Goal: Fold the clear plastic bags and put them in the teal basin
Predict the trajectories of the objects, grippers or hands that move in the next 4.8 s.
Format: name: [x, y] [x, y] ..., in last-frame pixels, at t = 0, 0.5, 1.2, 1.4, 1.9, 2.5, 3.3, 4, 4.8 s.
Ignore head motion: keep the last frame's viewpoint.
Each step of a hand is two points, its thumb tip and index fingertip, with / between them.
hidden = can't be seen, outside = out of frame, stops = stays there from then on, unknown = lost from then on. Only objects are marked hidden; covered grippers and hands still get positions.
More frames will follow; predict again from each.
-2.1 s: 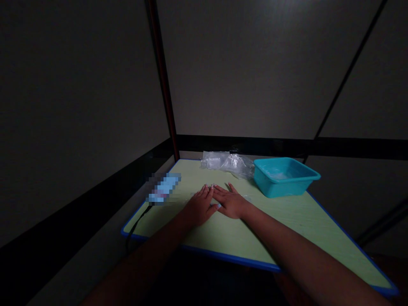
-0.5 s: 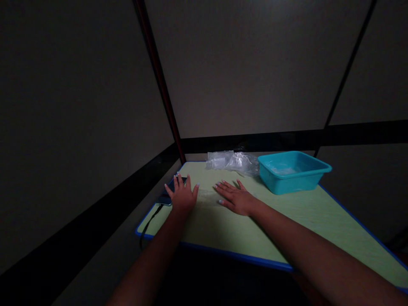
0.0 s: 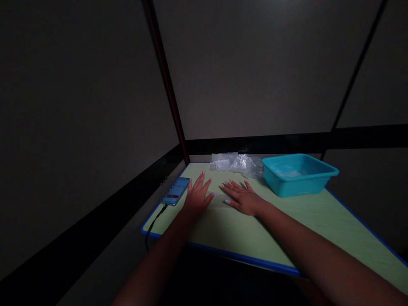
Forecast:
left hand: [213, 193]/[210, 180] [211, 195]/[209, 185] [206, 195]/[210, 184] [211, 198]/[214, 187] [208, 196]/[208, 188] [208, 197]/[209, 196] [225, 207]/[227, 192] [216, 200]/[204, 192] [216, 200]/[214, 188]

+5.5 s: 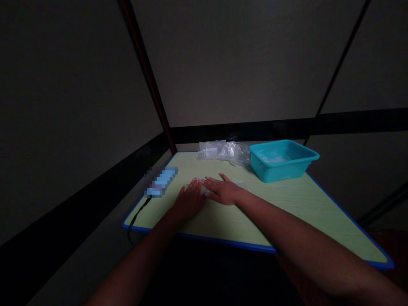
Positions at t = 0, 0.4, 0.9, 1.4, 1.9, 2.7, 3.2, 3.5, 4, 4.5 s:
left hand: [204, 194]/[201, 183] [193, 193]/[192, 183] [196, 195]/[197, 182] [194, 193]/[195, 180] [193, 192]/[195, 179] [196, 194]/[197, 182] [195, 194]/[195, 184] [194, 194]/[194, 184] [190, 189]/[189, 179] [198, 194]/[198, 184]

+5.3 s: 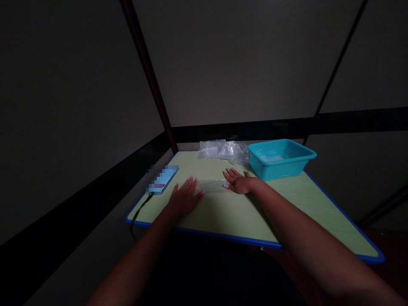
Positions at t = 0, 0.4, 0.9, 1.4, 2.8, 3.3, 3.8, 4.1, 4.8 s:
left hand: [202, 193]/[197, 180] [199, 191]/[198, 181] [199, 191]/[193, 181] [195, 188]/[195, 177] [199, 187]/[198, 176] [191, 203]/[189, 193] [160, 185]/[180, 188] [165, 179]/[185, 183] [164, 186]/[179, 187]
right hand: [224, 186]/[223, 172] [202, 190]/[199, 177] [200, 193]/[199, 178] [200, 198]/[196, 182] [202, 198]/[197, 183] unknown

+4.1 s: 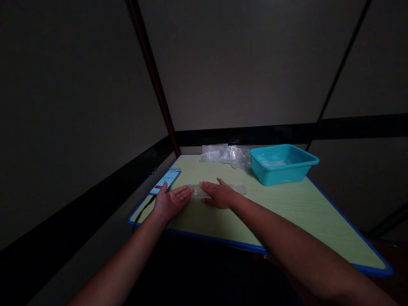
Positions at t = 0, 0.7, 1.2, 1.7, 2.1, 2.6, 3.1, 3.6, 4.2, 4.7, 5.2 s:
left hand: [167, 182]/[187, 186] [166, 188]/[180, 190] [208, 199]/[207, 183] [203, 192]/[202, 182] [200, 188]/[197, 177] [206, 193]/[208, 182] [207, 193]/[207, 181] [228, 193]/[221, 176] [223, 193]/[219, 177] [221, 193]/[222, 179] [222, 195]/[223, 183]
right hand: [202, 201]/[198, 186] [203, 201]/[199, 186] [204, 203]/[197, 187] [203, 202]/[198, 188] [201, 201]/[198, 181] [228, 179]/[231, 179] [235, 193]/[236, 185] [234, 184]/[234, 180] [236, 183]/[235, 182] [235, 183]/[234, 180] [232, 177]/[229, 175]

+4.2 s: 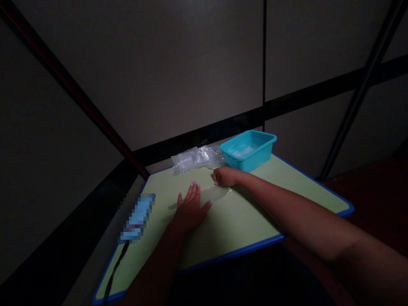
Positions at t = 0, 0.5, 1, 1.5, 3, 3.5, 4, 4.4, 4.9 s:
clear plastic bag: [203, 197] [204, 198] [206, 195] [200, 190] [195, 183] [198, 185] [196, 190] [198, 190] [199, 191]
left hand: [209, 201]/[199, 185] [207, 201]/[203, 186] [209, 203]/[205, 189] [209, 201]/[202, 185] [196, 189]/[200, 186] [202, 191]/[207, 188] [193, 183]/[199, 178] [192, 183]/[198, 174] [196, 182]/[203, 175]
right hand: [218, 184]/[216, 183] [217, 185]/[215, 182] [212, 180]/[208, 179] [207, 175]/[208, 172] [207, 193]/[202, 181] [205, 195]/[201, 192] [206, 203]/[203, 197] [207, 205]/[201, 199] [209, 207]/[200, 204]

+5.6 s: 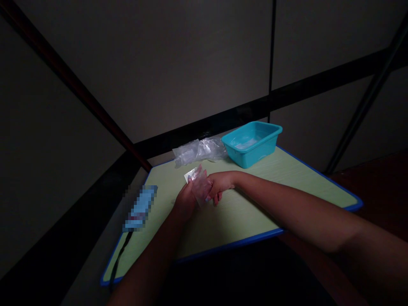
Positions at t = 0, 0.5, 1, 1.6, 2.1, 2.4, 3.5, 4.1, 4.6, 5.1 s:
left hand: [196, 174]/[203, 166] [192, 174]/[202, 170] [187, 173]/[195, 174] [187, 175]/[187, 177] [184, 175]/[185, 175] [183, 175]/[185, 174] [185, 175]/[186, 176] [182, 176]/[182, 174] [185, 178]/[185, 180] [183, 184]/[183, 178]
right hand: [207, 205]/[204, 201] [205, 204]/[203, 199] [207, 204]/[202, 199] [206, 200]/[203, 194] [202, 192]/[204, 189] [202, 193]/[204, 190] [203, 195]/[203, 191] stops

